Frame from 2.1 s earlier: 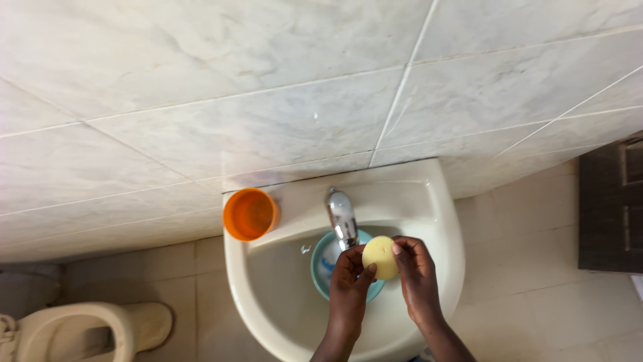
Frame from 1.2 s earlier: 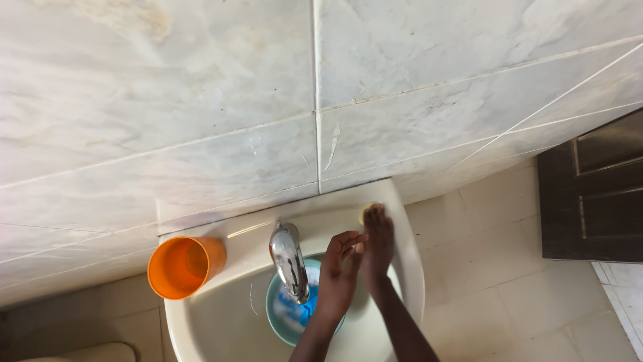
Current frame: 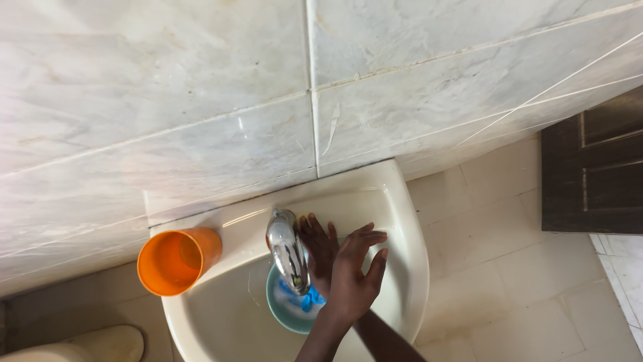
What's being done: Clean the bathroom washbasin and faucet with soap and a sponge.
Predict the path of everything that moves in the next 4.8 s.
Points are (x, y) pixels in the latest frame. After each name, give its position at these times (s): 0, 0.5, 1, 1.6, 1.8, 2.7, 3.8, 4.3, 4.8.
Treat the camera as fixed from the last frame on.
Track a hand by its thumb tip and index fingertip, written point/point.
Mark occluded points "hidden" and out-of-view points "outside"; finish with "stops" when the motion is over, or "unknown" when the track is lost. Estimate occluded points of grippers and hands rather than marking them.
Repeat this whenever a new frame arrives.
round yellow sponge: (304, 224) (364, 216) (370, 203) (364, 192) (403, 176) (394, 176) (332, 211) (330, 259) (296, 269)
left hand: (384, 254)/(383, 240) (389, 252)/(389, 241) (375, 245)/(347, 220) (368, 228)/(345, 206) (367, 222)/(348, 201) (358, 218)/(344, 199) (357, 270)/(344, 247) (338, 300)/(337, 282) (280, 283)/(295, 276)
right hand: (304, 250)/(297, 227) (369, 230)/(362, 212) (375, 210)/(388, 192) (375, 200)/(372, 189) (402, 190)/(402, 177) (399, 190)/(395, 176) (336, 226)/(331, 212) (341, 260)/(335, 252) (305, 281)/(300, 265)

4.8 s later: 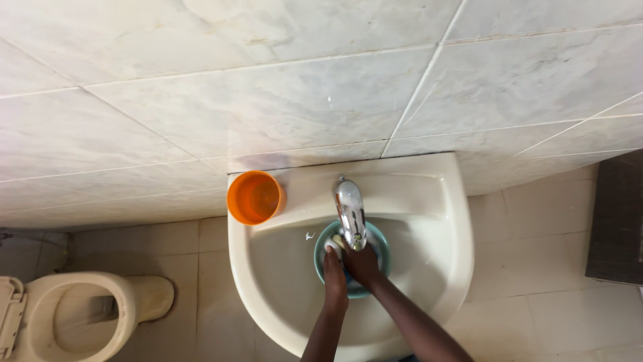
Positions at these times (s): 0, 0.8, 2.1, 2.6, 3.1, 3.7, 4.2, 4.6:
round yellow sponge: (340, 242) (359, 261) hidden hidden hidden (345, 265) (309, 246) (281, 215)
left hand: (327, 249)/(338, 248) (328, 250)/(346, 251) (342, 252)/(356, 251) (348, 255)/(355, 252) (357, 254)/(362, 253) (329, 256)/(333, 245) (294, 247)/(297, 231) (261, 221)/(257, 204)
right hand: (346, 254)/(343, 241) (360, 253)/(355, 246) (338, 242)/(339, 257) (355, 263)/(353, 260) (360, 269)/(361, 267) (336, 271)/(337, 247) (299, 254)/(298, 230) (271, 223)/(271, 199)

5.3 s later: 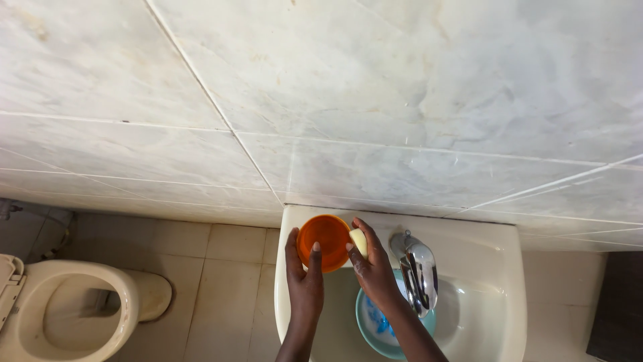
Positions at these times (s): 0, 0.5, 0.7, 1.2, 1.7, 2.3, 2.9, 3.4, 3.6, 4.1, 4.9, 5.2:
round yellow sponge: (359, 241) (374, 255) (409, 273) (568, 321) (530, 278) (546, 283) (455, 280) (365, 239) (372, 236) (337, 249) (371, 245) (368, 250)
orange plastic cup: (325, 243) (335, 249) (362, 262) (506, 288) (497, 259) stops
left hand: (315, 245)/(296, 230) (296, 256)/(300, 233) (312, 274)/(325, 242) (472, 293)/(469, 254) (490, 256)/(480, 239) (515, 273)/(483, 244) (447, 279)/(445, 255) (356, 254)/(354, 234) (350, 248)/(345, 233) (337, 257)/(331, 242) (346, 260)/(341, 241) (349, 262)/(342, 248)
right hand: (348, 244)/(353, 221) (359, 258)/(362, 235) (394, 277)/(395, 247) (552, 316)/(545, 280) (519, 273)/(521, 255) (532, 280)/(556, 253) (439, 284)/(472, 259) (374, 249)/(369, 233) (373, 258)/(373, 231) (329, 269)/(327, 248) (368, 259)/(369, 248) (374, 259)/(374, 255)

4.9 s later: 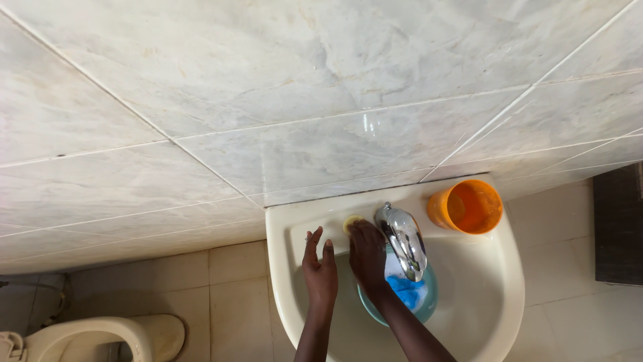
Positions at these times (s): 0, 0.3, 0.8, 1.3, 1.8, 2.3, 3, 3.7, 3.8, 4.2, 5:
round yellow sponge: (353, 225) (352, 231) (353, 215) (366, 231) (309, 221) (352, 200) (284, 209) (342, 220) (334, 223) (319, 255) (319, 257)
left hand: (330, 243)/(322, 228) (334, 245)/(326, 234) (340, 245)/(333, 233) (340, 243)/(334, 231) (315, 240)/(306, 222) (316, 235)/(308, 221) (290, 234)/(283, 220) (299, 244)/(291, 229) (296, 248)/(287, 235) (299, 253)/(290, 238) (299, 264)/(290, 239)
right hand: (353, 239)/(351, 228) (360, 238)/(360, 234) (359, 244)/(346, 218) (374, 256)/(360, 232) (303, 243)/(298, 223) (354, 224)/(346, 198) (286, 231)/(276, 217) (350, 245)/(331, 232) (341, 250)/(324, 235) (332, 260)/(322, 250) (339, 263)/(321, 251)

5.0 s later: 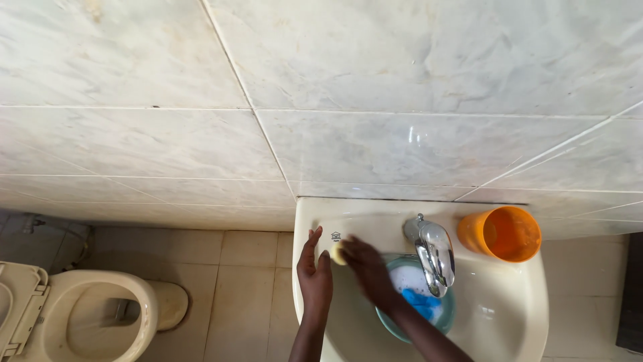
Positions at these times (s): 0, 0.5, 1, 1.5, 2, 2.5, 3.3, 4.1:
round yellow sponge: (341, 252) (324, 223) (320, 254) (366, 245) (366, 254) (390, 271) hidden hidden
left hand: (324, 255)/(319, 229) (306, 260)/(302, 237) (302, 262)/(302, 244) (314, 263)/(319, 248) (328, 271)/(328, 253) (384, 280)/(385, 265) (395, 284)/(398, 284) (400, 291)/(406, 277)
right hand: (359, 263)/(344, 247) (323, 234)/(321, 221) (327, 264)/(320, 258) (364, 257)/(362, 247) (367, 265)/(366, 259) (394, 285)/(394, 275) (402, 298)/(399, 290) (423, 287)/(409, 277)

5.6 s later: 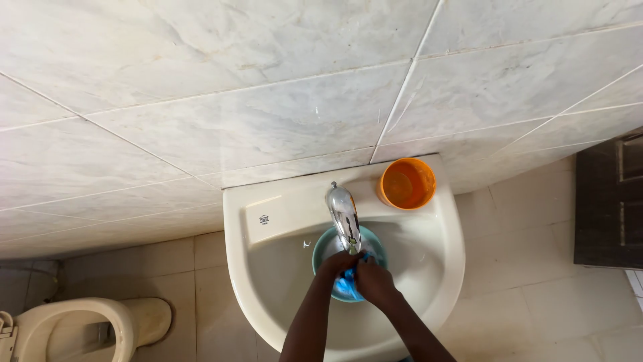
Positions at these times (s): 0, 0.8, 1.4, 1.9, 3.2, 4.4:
blue cloth: (349, 282) (346, 272) (342, 281) (331, 271) (346, 276) (347, 294)
left hand: (364, 252)/(358, 254) (350, 285)/(347, 273) (341, 262)/(337, 257) (322, 254)/(329, 247) (335, 244)/(353, 243) (328, 246)/(342, 244)
right hand: (360, 274)/(363, 254) (356, 271)/(349, 254) (346, 260)/(350, 246) (325, 283)/(330, 266) (351, 271)/(350, 260) (349, 269)/(354, 259)

